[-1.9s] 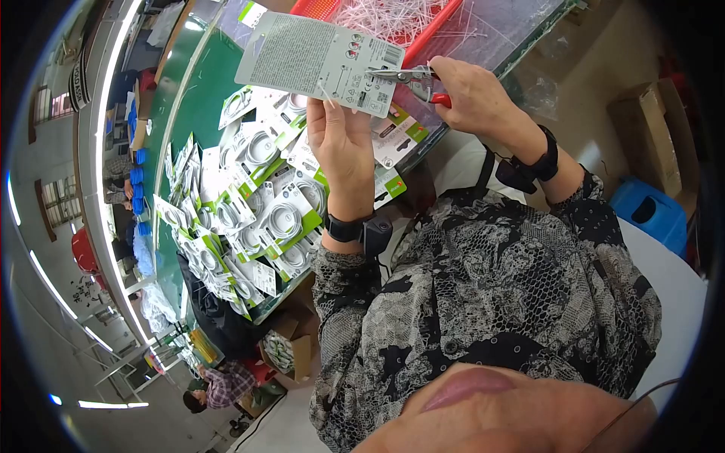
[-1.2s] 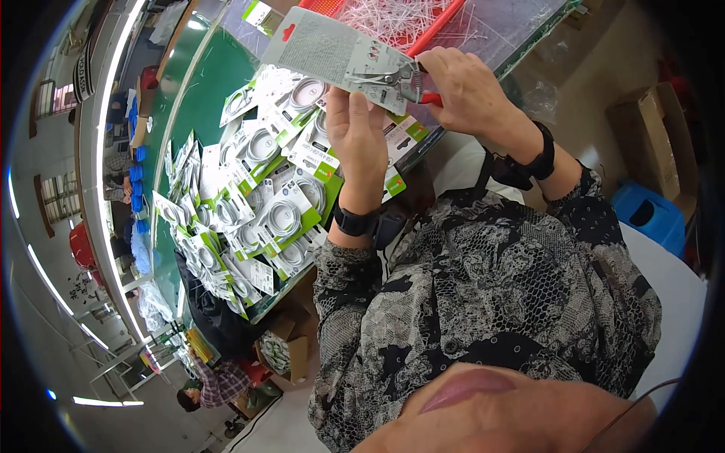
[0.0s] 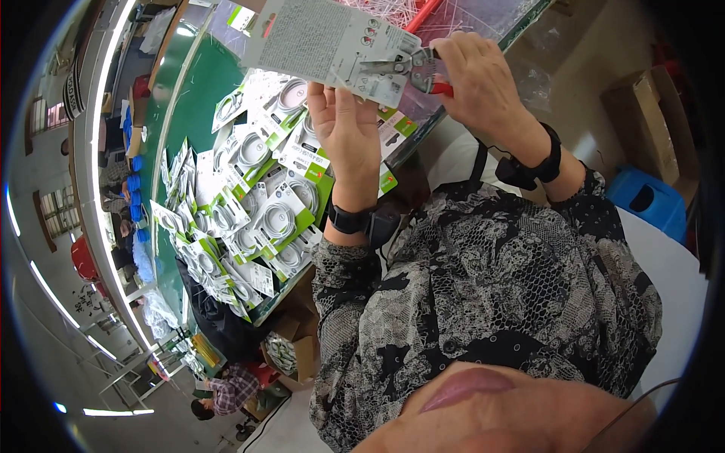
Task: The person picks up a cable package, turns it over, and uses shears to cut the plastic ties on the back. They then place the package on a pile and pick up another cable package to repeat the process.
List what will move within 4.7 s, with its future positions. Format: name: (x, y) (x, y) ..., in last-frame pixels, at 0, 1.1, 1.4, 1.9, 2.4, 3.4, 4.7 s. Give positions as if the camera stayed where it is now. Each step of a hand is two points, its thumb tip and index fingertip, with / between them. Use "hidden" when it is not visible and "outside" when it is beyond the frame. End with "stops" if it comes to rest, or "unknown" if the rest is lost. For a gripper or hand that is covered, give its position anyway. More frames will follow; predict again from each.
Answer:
red-handled shears: (417, 68) (401, 103) (399, 115) (392, 93) (388, 114) (430, 34) (434, 72)
green and white cable package: (331, 48) (303, 112) (298, 108) (283, 97) (351, 112) (360, 299) hidden
green and white cable package: hidden hidden hidden hidden hidden (367, 126) (260, 196)
left hand: (340, 88)/(320, 65) (305, 101)/(331, 62) (297, 97)/(315, 58) (292, 103)/(306, 71) (344, 97)/(361, 84) (319, 323)/(314, 323) (250, 178)/(233, 167)
right hand: (446, 76)/(437, 46) (429, 113)/(416, 84) (428, 124)/(414, 96) (400, 114)/(398, 94) (376, 131)/(367, 107) (414, 60)/(398, 39) (424, 106)/(409, 82)

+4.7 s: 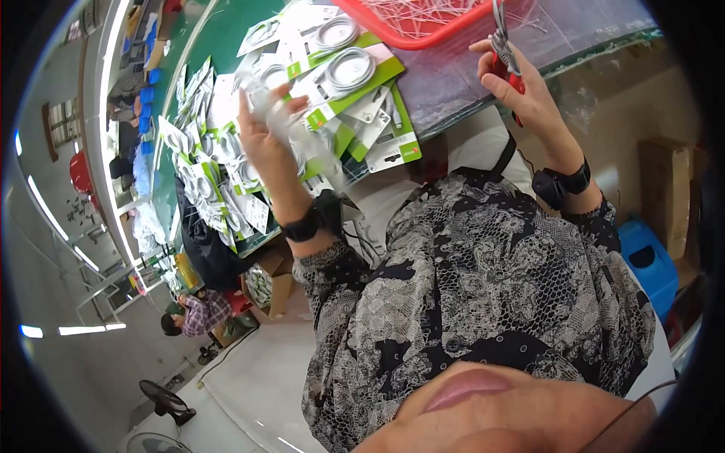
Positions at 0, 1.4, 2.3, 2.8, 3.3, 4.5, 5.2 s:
red-handled shears: (504, 54) (448, 47) (508, 53) (483, 38) (485, 49) (441, 90) (478, 48)
green and white cable package: (285, 122) (418, 63) (425, 53) (420, 31) (416, 32) (423, 133) hidden
left hand: (280, 101)/(261, 87) (430, 41)/(417, 12) (390, 30)/(391, 18) (397, 35)/(379, 19) (413, 59)/(383, 44) (395, 122)/(384, 95) (302, 220)/(296, 209)
right hand: (484, 83)/(474, 54) (470, 69)/(469, 43) (502, 74)/(504, 51) (497, 58)/(504, 35) (496, 73)/(500, 48) (455, 67)/(441, 53) (478, 58)/(471, 28)

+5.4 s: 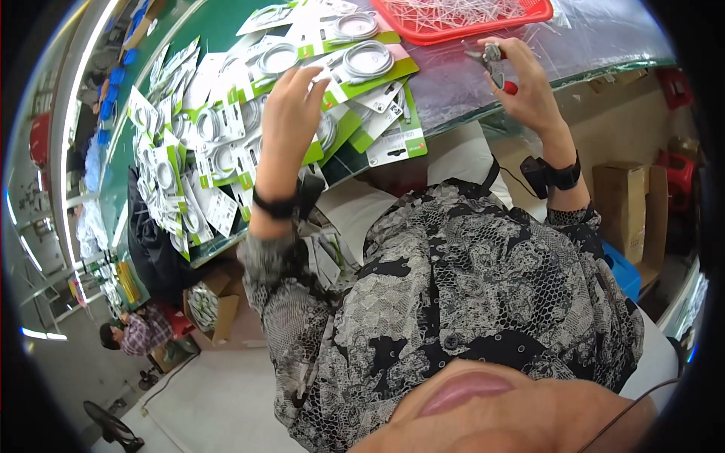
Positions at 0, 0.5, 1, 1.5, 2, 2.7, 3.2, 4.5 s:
red-handled shears: (494, 63) (494, 69) (448, 39) (467, 43) (465, 31) (467, 49) (502, 23) (481, 22)
green and white cable package: (362, 65) (328, 67) outside (429, 10) (441, 28) (434, 11) outside outside
left hand: (323, 84)/(316, 74) (316, 66)/(306, 57) outside (430, 4)/outside (443, 18)/(448, 11) (439, 2)/outside (437, 5)/outside (442, 24)/outside
right hand: (492, 72)/(489, 41) (497, 79)/(490, 44) (466, 61)/(468, 34) (482, 66)/(486, 45) (480, 54)/(484, 33) (484, 70)/(489, 48) (511, 43)/(522, 23) (494, 47)/(503, 24)

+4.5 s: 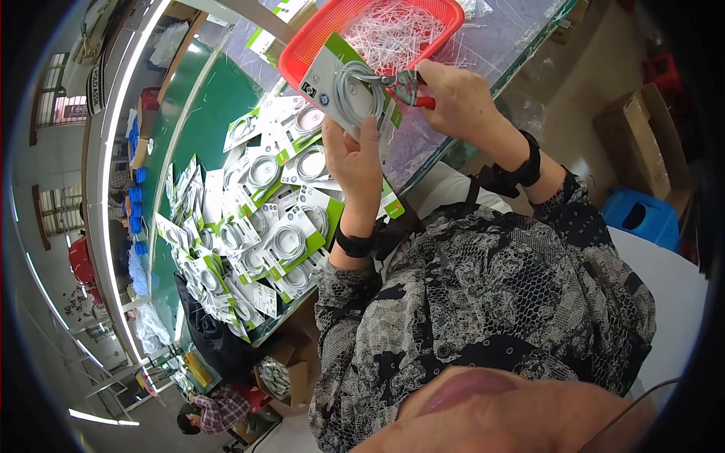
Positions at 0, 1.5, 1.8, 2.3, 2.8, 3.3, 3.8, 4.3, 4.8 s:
red-handled shears: (404, 85) (395, 52) (407, 106) (427, 127) (400, 158) (384, 130) (396, 120) (399, 104) (408, 101)
green and white cable package: (351, 96) (358, 337) hidden hidden hidden hidden hidden hidden hidden
green and white cable package: (284, 245) (284, 245) (284, 245) (294, 249) (281, 228) (326, 168) (341, 143) (364, 131) (380, 131)
left hand: (367, 118)/(340, 96) (349, 343)/(337, 333) (318, 303)/(310, 296) (313, 264)/(301, 253) (261, 245)/(266, 229) (291, 193)/(300, 170) (320, 165)/(324, 144) (339, 144)/(345, 126) (342, 139)/(352, 122)
right hand: (426, 102)/(423, 76) (390, 75)/(388, 57) (402, 119)/(379, 106) (426, 137)/(400, 123) (401, 165)/(378, 148) (404, 135)/(387, 112) (419, 123)/(410, 109) (423, 114)/(416, 96) (427, 111)/(425, 96)

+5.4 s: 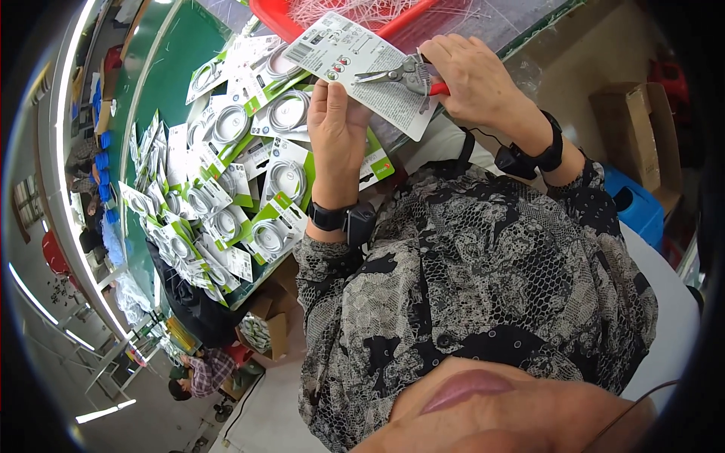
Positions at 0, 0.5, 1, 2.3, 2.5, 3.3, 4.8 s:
red-handled shears: (410, 75) (411, 76) (446, 57) (403, 78) (409, 52) (335, 54) (356, 133)
green and white cable package: (365, 74) (366, 74) (307, 108) (340, 108) (338, 108) (319, 195) hidden
green and white cable package: (273, 234) (273, 234) (273, 234) (273, 234) (273, 234) (273, 234) (251, 189)
left hand: (329, 85)/(339, 66) (334, 86)/(340, 67) (290, 89)/(312, 54) (339, 73)/(343, 49) (346, 82)/(371, 54) (330, 171)/(358, 155) (253, 229)/(256, 198)
right hand: (447, 81)/(429, 55) (447, 81)/(431, 63) (455, 76)/(450, 53) (425, 88)/(427, 72) (418, 83)/(409, 56) (355, 33)/(337, 17) (378, 127)/(354, 113)

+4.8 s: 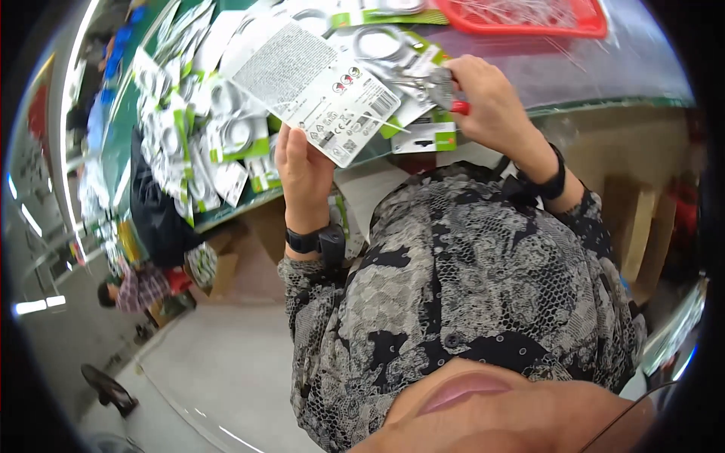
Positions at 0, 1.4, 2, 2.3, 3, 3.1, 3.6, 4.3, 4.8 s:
red-handled shears: (439, 88) (510, 67) (506, 57) (495, 53) (470, 70) (465, 72) (462, 89) (477, 65) (444, 90)
green and white cable package: (312, 88) (429, 5) (445, 10) (446, 10) (378, 33) (379, 27) (364, 24) (376, 31) (350, 22)
left hand: (289, 132)/(303, 104) (422, 24)/(429, 11) (458, 39)/(454, 27) (456, 42)/(452, 27) (408, 26)/(440, 5) (409, 26)/(440, 6) (396, 14)/outside (408, 21)/outside (382, 15)/outside
right hand: (460, 93)/(450, 70) (523, 81)/(525, 60) (517, 74)/(523, 57) (507, 71)/(512, 49) (493, 84)/(494, 59) (490, 84)/(491, 58) (487, 103)/(485, 77) (471, 88)/(480, 66) (455, 110)/(460, 88)

